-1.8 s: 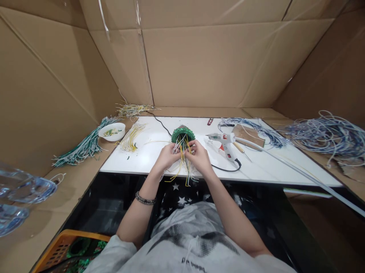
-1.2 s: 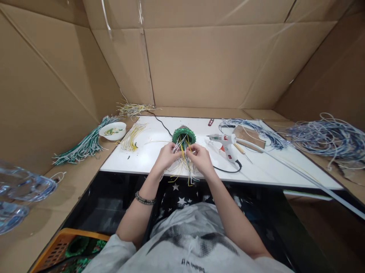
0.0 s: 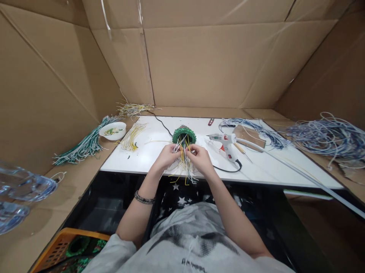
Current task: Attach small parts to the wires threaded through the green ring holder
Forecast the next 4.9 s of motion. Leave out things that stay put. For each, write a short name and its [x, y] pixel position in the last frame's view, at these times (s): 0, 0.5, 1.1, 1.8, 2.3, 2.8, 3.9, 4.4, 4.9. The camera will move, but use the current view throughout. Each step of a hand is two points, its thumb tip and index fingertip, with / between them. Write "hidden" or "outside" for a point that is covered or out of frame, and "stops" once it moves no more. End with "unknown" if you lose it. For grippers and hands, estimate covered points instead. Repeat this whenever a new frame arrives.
left hand: [188, 154]/[183, 153] [190, 151]/[182, 154] [184, 153]/[181, 151] [190, 152]/[184, 153] [189, 151]/[183, 153] [184, 153]/[182, 151] [181, 145]/[177, 149] stops
right hand: [186, 152]/[185, 153] [184, 152]/[184, 154] [185, 152]/[186, 151] [185, 152]/[186, 148] [185, 153]/[187, 146] [183, 151]/[187, 144] [188, 152]/[193, 143] stops

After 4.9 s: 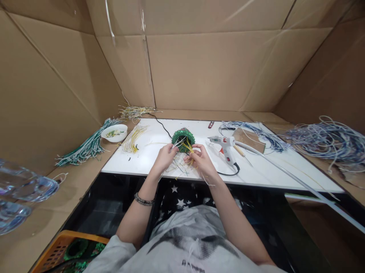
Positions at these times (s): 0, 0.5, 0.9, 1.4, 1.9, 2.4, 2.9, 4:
left hand: [179, 148]/[177, 153] [178, 146]/[178, 151] [177, 145]/[177, 150] [184, 155]/[179, 152] [186, 149]/[178, 152] [182, 149]/[177, 150] stops
right hand: [188, 153]/[192, 147] [186, 151]/[190, 147] [185, 150]/[189, 148] [186, 150]/[190, 148] [181, 156]/[186, 148] [179, 161]/[184, 149] [179, 172]/[177, 154] [180, 167]/[178, 155]

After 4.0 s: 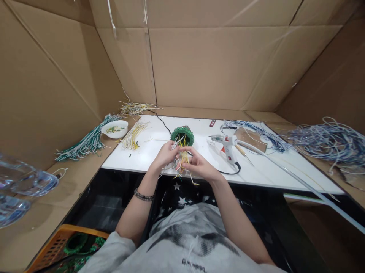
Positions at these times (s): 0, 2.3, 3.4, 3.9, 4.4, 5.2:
right hand: [182, 165]/[180, 152] [187, 161]/[184, 156] [180, 149]/[187, 152] [182, 150]/[180, 151] stops

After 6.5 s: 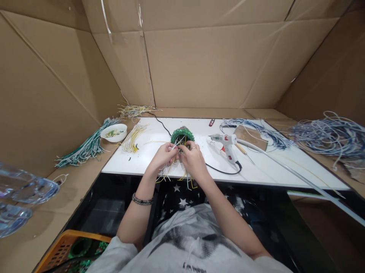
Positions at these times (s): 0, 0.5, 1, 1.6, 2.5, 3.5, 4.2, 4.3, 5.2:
left hand: [182, 148]/[177, 149] [183, 147]/[179, 151] [184, 148]/[179, 155] [181, 151]/[180, 150] [179, 149]/[182, 153] [184, 154]/[183, 155] [182, 154]/[182, 151] [181, 154]/[182, 150] [187, 155]/[184, 155]
right hand: [183, 153]/[178, 147] [183, 153]/[177, 151] [183, 154]/[176, 150] [186, 154]/[181, 153] [186, 152]/[188, 149] [183, 156]/[187, 147] [184, 157]/[188, 146] [185, 155]/[189, 146] [188, 155]/[188, 151]

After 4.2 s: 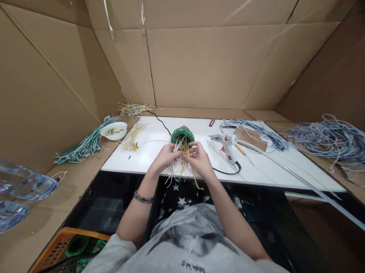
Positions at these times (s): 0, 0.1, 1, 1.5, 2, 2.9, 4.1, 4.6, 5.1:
left hand: [182, 154]/[182, 150] [181, 153]/[182, 150] [187, 154]/[184, 155] [193, 155]/[186, 156] [188, 156]/[185, 149] stops

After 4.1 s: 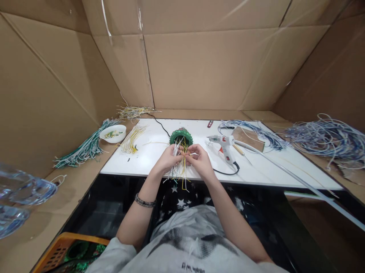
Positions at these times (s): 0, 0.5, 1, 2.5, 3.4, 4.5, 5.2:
left hand: [186, 158]/[183, 150] [187, 155]/[183, 151] [188, 156]/[182, 150] [181, 154]/[178, 150] [171, 137]/[172, 143] [176, 143]/[170, 139] [120, 139]/[120, 136]
right hand: [184, 155]/[188, 150] [184, 155]/[189, 150] [183, 155]/[188, 149] [189, 157]/[190, 148] [173, 145]/[166, 146] [176, 140]/[175, 146] [173, 139]/[175, 147]

